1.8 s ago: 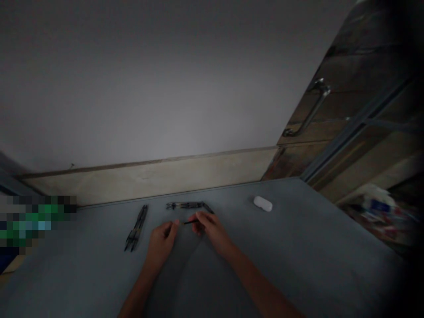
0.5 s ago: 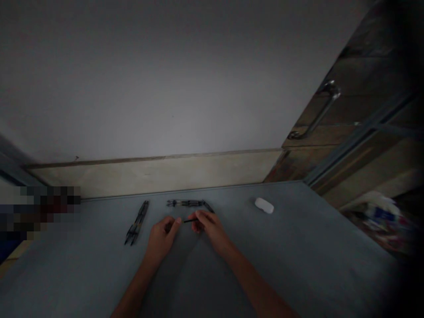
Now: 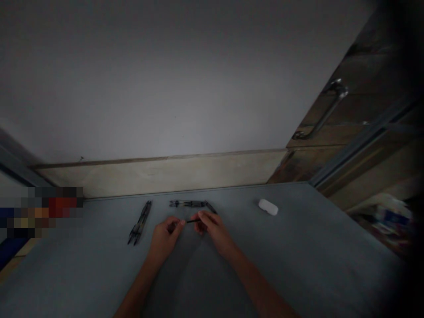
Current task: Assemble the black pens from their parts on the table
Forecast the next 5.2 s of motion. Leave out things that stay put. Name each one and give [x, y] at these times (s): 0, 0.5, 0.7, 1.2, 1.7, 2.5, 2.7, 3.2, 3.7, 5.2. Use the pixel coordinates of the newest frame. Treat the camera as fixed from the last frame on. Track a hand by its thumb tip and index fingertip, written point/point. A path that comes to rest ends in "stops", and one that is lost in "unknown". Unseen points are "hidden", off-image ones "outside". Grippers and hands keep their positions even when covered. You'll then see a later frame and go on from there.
black click pen: [170, 228] [170, 227] [169, 229] [170, 227] [170, 226] [183, 229] [180, 232] [172, 223] [172, 223] [185, 224]
black pen grip section: [212, 208] [212, 208] [212, 208] [212, 208] [212, 208] [212, 208] [212, 208] [212, 211] [217, 205] [199, 225]
left hand: [185, 219]/[180, 232] [184, 219]/[181, 230] [182, 216]/[179, 233] [183, 217]/[180, 226] [181, 218]/[180, 224] [187, 228]/[188, 233] [185, 231]/[186, 232] [179, 217]/[176, 232] [177, 217]/[175, 231] [184, 224]/[190, 223]
right hand: [197, 209]/[191, 220] [196, 209]/[191, 219] [197, 209]/[191, 220] [196, 209]/[191, 219] [195, 209]/[190, 218] [189, 220]/[182, 226] [183, 230]/[174, 221] [206, 208]/[199, 208] [214, 208]/[211, 203] [187, 225]/[188, 228]

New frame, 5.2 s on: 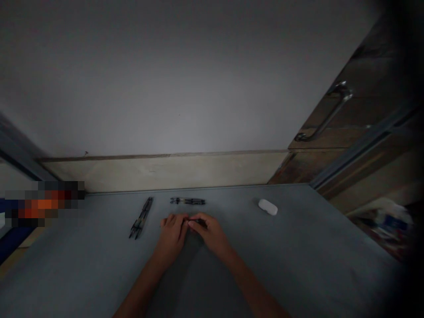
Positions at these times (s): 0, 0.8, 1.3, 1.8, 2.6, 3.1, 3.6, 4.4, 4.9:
left hand: [184, 220]/[190, 220] [180, 218]/[187, 223] [183, 219]/[189, 222] [183, 220]/[190, 223] [185, 221]/[189, 221] [187, 222]/[188, 226] [186, 222]/[187, 226] [185, 219]/[193, 218] [178, 211]/[182, 216]
right hand: [187, 221]/[187, 224] [188, 221]/[193, 230] [189, 220]/[195, 230] [191, 219]/[196, 228] [192, 216]/[196, 226] [192, 216]/[203, 229] [190, 216]/[199, 228] [201, 207]/[192, 219] [189, 218]/[188, 215]

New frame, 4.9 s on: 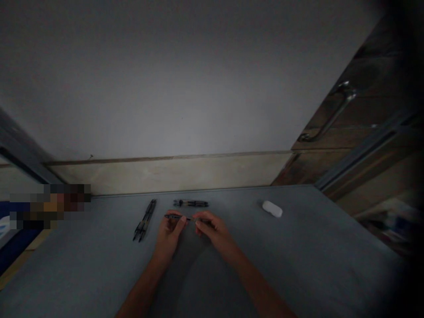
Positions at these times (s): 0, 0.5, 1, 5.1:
black click pen: [186, 218] [202, 226] [205, 226] [212, 224]
left hand: [182, 214]/[185, 219] [204, 229]/[201, 240] [201, 223]/[203, 234] [187, 213]/[200, 232]
right hand: [193, 221]/[192, 218] [219, 203]/[213, 214] [224, 201]/[226, 215] [226, 203]/[227, 213]

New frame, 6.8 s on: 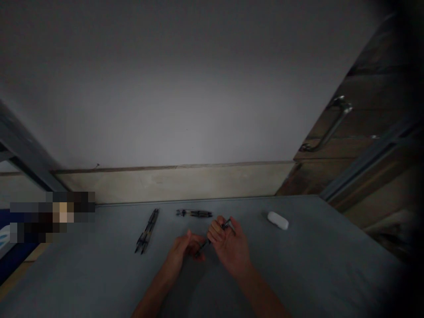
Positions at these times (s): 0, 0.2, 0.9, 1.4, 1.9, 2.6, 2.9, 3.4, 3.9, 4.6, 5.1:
black click pen: [212, 238] [211, 238] [209, 238] [208, 239] [208, 238] [184, 227] [184, 227] [167, 224] [162, 228] [156, 226] [157, 227]
left hand: [192, 225]/[205, 248] [194, 227]/[206, 247] [200, 234]/[205, 248] [209, 246]/[207, 245] [208, 245]/[205, 242] [186, 222]/[187, 236] [190, 225]/[188, 235] [166, 226]/[168, 223] [161, 226]/[161, 231] [156, 225]/[155, 230] [158, 226]/[156, 229]
right hand: [225, 214]/[226, 225] [224, 216]/[227, 226] [224, 214]/[220, 225] [223, 214]/[219, 225] [225, 211]/[217, 222] [191, 246]/[198, 255] [187, 250]/[195, 259] [188, 242]/[199, 258] stops

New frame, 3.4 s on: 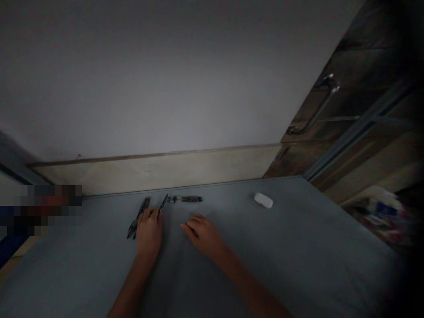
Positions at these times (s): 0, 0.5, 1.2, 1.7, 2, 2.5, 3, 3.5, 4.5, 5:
black click pen: [160, 210] [155, 215] [149, 214] stops
left hand: [159, 212]/[161, 209] [154, 213]/[155, 217] [149, 212]/[148, 217] [150, 212]/[149, 216] [148, 212]/[148, 217] [149, 215]/[151, 215] [147, 212]/[147, 214] [145, 212]/[146, 214] [145, 213]/[145, 216] [150, 211]/[148, 215]
right hand: [180, 224]/[190, 238] [179, 225]/[190, 239] [179, 225]/[189, 239] [179, 225]/[188, 238] [181, 225]/[185, 237] [183, 224]/[186, 235] [185, 222]/[187, 231] [190, 217]/[191, 227] [194, 213]/[189, 213] [192, 216]/[187, 214]

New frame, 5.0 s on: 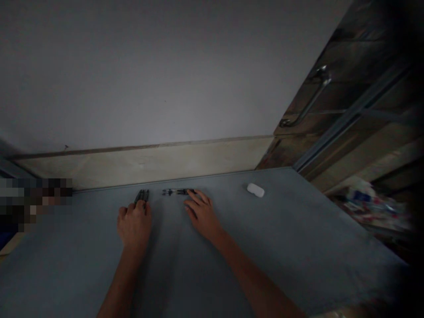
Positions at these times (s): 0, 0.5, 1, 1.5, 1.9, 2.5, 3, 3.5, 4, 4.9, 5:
black click pen: [180, 193] [178, 199] [179, 209] [177, 205] [179, 210] [181, 210] [181, 213] [180, 212] [181, 210] stops
left hand: [145, 203]/[143, 208] [157, 204]/[157, 204] [173, 210]/[175, 207] [171, 207]/[174, 205] [175, 212]/[178, 213] [177, 212]/[183, 215] stops
right hand: [187, 206]/[182, 205] [188, 206]/[182, 207] [188, 208]/[183, 207] [191, 205]/[184, 203] [186, 211]/[181, 211] [187, 212]/[185, 216] [189, 213]/[184, 216] [190, 211]/[182, 212] [184, 208]/[181, 209] [187, 206]/[181, 203] [187, 205]/[181, 204]

